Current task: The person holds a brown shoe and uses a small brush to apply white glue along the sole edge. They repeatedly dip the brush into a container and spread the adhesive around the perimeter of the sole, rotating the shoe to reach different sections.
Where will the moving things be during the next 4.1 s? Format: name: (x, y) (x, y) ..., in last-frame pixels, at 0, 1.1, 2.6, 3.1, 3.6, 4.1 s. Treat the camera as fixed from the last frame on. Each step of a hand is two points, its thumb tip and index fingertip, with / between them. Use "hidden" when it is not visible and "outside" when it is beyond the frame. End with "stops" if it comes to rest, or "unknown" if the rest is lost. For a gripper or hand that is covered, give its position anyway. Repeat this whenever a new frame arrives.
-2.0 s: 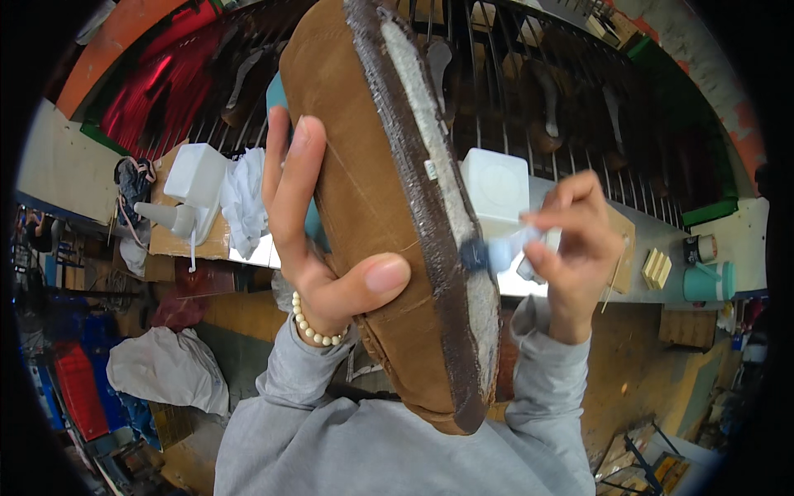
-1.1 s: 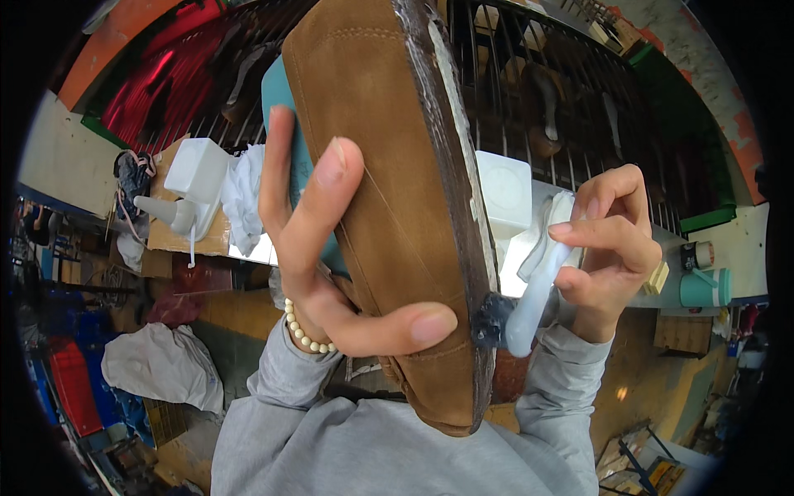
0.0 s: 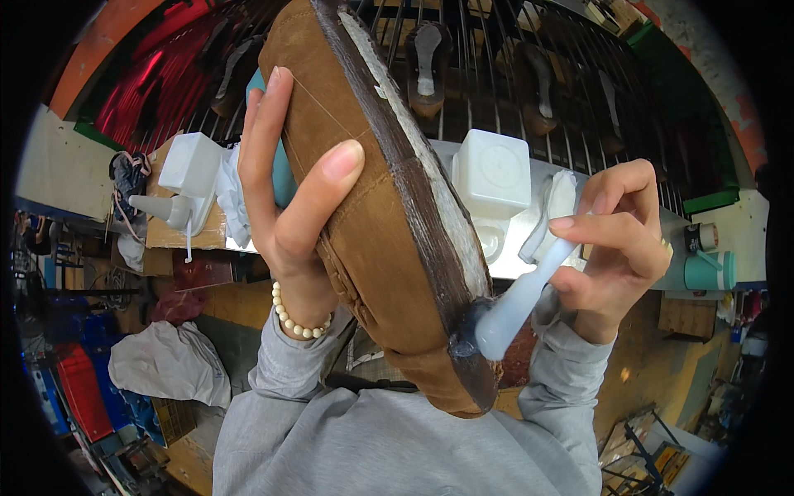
brown suede shoe: (382, 211) (388, 235) (366, 221) (378, 231) (398, 250) (426, 278)
small white-handled glue brush: (524, 291) (526, 330) (470, 301) (496, 298) (512, 306) (498, 275)
left hand: (403, 185)/(351, 147) (365, 180)/(321, 118) (364, 189)/(281, 143) (379, 180)/(316, 138) (406, 204)/(344, 140) (462, 300)/(444, 209)
right hand: (522, 287)/(554, 222) (513, 316)/(537, 259) (468, 309)/(493, 257) (482, 296)/(509, 232) (488, 314)/(516, 240) (480, 273)/(502, 198)

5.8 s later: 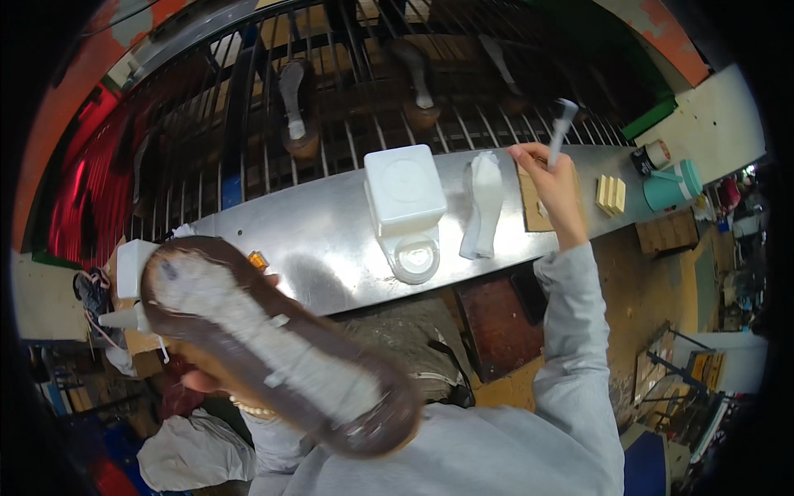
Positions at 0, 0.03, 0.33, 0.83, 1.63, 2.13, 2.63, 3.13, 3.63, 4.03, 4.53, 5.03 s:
brown suede shoe: (275, 345) (262, 350) (184, 335) (201, 326) (201, 311) (239, 223) (277, 231) (302, 263) (268, 250) (240, 250) (251, 281) (291, 271)
small white-handled glue brush: (560, 134) (546, 130) (493, 139) (489, 192) (539, 264) (420, 347) (322, 118) (336, 115) (519, 199) (547, 190) (456, 239) (478, 235)
white sole-shaped filler sheet: hidden hidden hidden (478, 199) (505, 261) (390, 362) (272, 307) (297, 287) (273, 226) (237, 238) (232, 251) (301, 255)
white sole-shaped filler sheet: (485, 201) (485, 201) (483, 197) (480, 192) (504, 257) (388, 361) (260, 306) (291, 285) (341, 290) (517, 260) (479, 191) (479, 191)
left hand: (202, 386)/(230, 285) (182, 380)/(216, 275) (126, 348)/(173, 231) (132, 342)/(190, 225) (136, 311)/(191, 226) (162, 251)/(179, 203) (193, 256)/(225, 203) (223, 271)/(272, 221) (192, 254)/(231, 208) (165, 272)/(181, 231) (186, 274)/(218, 231) (213, 281)/(227, 243)
right hand: (498, 174)/(499, 164) (503, 166)/(506, 159) (486, 163)/(492, 161) (497, 186)/(499, 175) (523, 280)/(523, 269) (423, 354)/(405, 341) (262, 239)/(260, 208) (286, 212)/(274, 166) (431, 284)/(443, 270) (525, 215)/(528, 210) (480, 242)/(471, 234) (485, 234)/(481, 214)

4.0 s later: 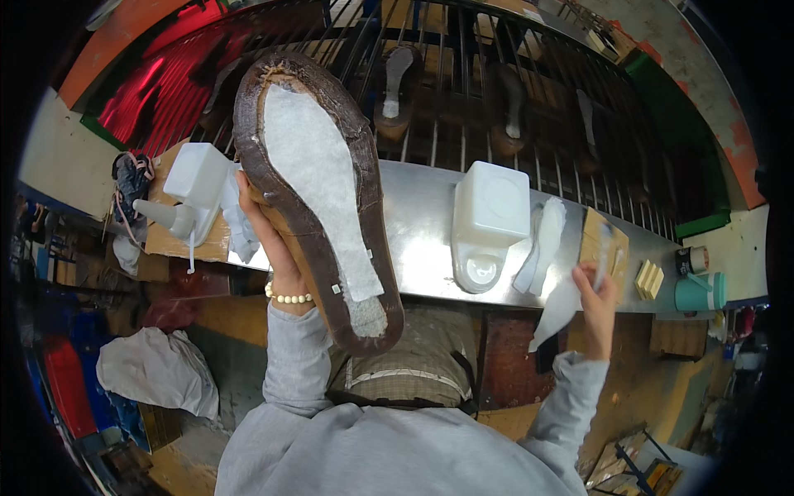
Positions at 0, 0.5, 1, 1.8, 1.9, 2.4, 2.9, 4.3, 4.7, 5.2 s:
brown suede shoe: (319, 198) (329, 232) (373, 235) (403, 236) (414, 239) (365, 233) (337, 172) hidden (330, 16) (330, 16)
brown suede shoe: (396, 92) (396, 92) (396, 92) (396, 92) (396, 92) (396, 92) (396, 92) (380, 92) (357, 97) (375, 175)
small white-handled glue brush: (603, 257) (512, 270) (549, 272) (494, 260) (517, 192) (470, 325) (511, 274) (572, 217) (586, 240) (510, 274)
white sole-shaped filler sheet: (320, 186) (308, 196) (377, 228) (417, 247) (428, 254) (375, 209) (345, 167) hidden hidden hidden
white sole-shaped filler sheet: (557, 310) (552, 239) stops
left hand: (233, 186)/(262, 154) (252, 197)/(301, 171) (281, 216)/(305, 187) (305, 225)/(352, 209) (306, 222)/(355, 204) (292, 184)/(346, 166) (287, 153)/(328, 138) (394, 115)/(375, 74) (345, 86)/(347, 66) (231, 156)/(324, 99)
right hand: (577, 273)/(580, 269) (532, 281)/(528, 271) (555, 273)/(558, 255) (532, 247)/(549, 209) (541, 222)/(560, 187) (481, 321)/(488, 292) (514, 272)/(522, 248) (567, 228)/(574, 217) (584, 256)/(588, 243) (520, 289)/(527, 277)

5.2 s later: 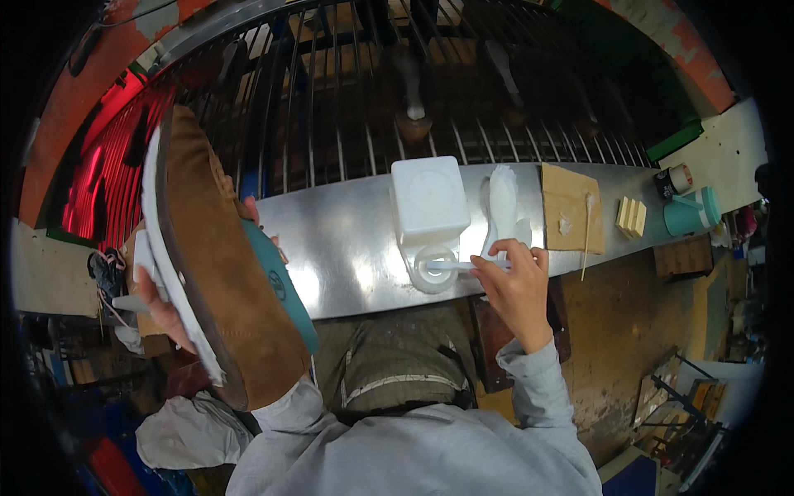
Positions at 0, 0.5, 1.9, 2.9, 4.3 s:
brown suede shoe: (223, 267) (212, 397) (252, 317) (181, 360) (333, 298)
small white-handled glue brush: (462, 265) (464, 268) (427, 350) (467, 271) (386, 202)
left hand: (144, 270)/(199, 182) (182, 301)/(224, 280) (233, 274)/(293, 230) (154, 338)/(195, 262) (386, 424)/(353, 293)
right hand: (478, 277)/(480, 264) (481, 275)/(487, 267) (440, 338)/(432, 323) (490, 275)/(495, 267) (417, 232)/(434, 180)

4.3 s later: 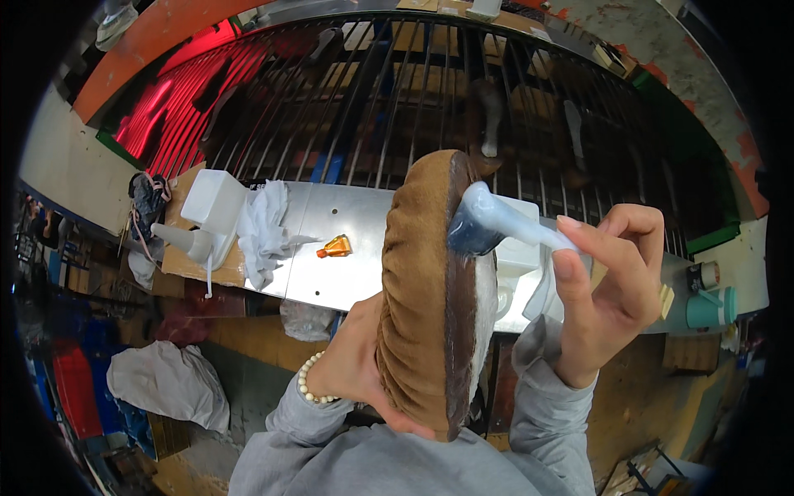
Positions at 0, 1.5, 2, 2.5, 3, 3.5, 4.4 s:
brown suede shoe: (437, 295) (405, 293) (382, 299) (351, 280) (361, 290) (390, 332) (405, 359)
small white-handled glue brush: (515, 223) (503, 367) (497, 344) (502, 351) (495, 356) (489, 363) (482, 362)
left hand: (421, 432)/(431, 298) (408, 422)/(394, 253) (349, 340)/(353, 252) (316, 304)/(326, 230) (298, 304)/(315, 238) (319, 266)/(382, 260) (364, 291)/(413, 279)
right hand: (529, 257)/(565, 218) (511, 359)/(525, 308) (496, 330)/(505, 295) (508, 354)/(520, 310) (499, 353)/(511, 303) (493, 359)/(495, 311) (490, 365)/(483, 308)

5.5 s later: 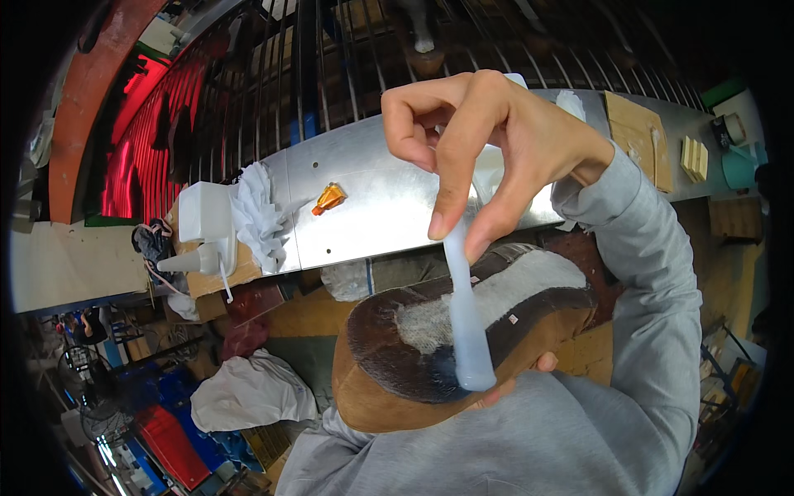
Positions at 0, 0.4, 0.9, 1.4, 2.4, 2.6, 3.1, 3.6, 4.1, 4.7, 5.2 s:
brown suede shoe: (457, 335) (463, 337) (467, 346) (465, 344) (178, 277) (284, 216) (329, 188) (393, 203) (385, 189) (315, 222) (284, 231)
small white-handled glue brush: (463, 304) (432, 292) (474, 316) (500, 299) (540, 200) (557, 174) (467, 152) outside (561, 218) (542, 290) (509, 223)
left hand: (395, 287)/(479, 270) (410, 290)/(499, 267) (383, 329)/(481, 292) (381, 346)/(484, 290) (196, 294)/(143, 201) (284, 257)/(174, 207) (375, 284)/(243, 214) (417, 297)/(342, 227) (411, 299)/(338, 240) (344, 263)/(254, 229) (287, 211)/(205, 214)
right hand: (482, 269)/(443, 231) (461, 263)/(424, 214) (487, 273)/(448, 235) (512, 265)/(476, 231) (564, 206)/(571, 195) (563, 190)/(572, 158) (485, 175)/(512, 77) (560, 26)/outside (554, 206)/(564, 76) (535, 274)/(547, 204) (516, 220)/(517, 163)

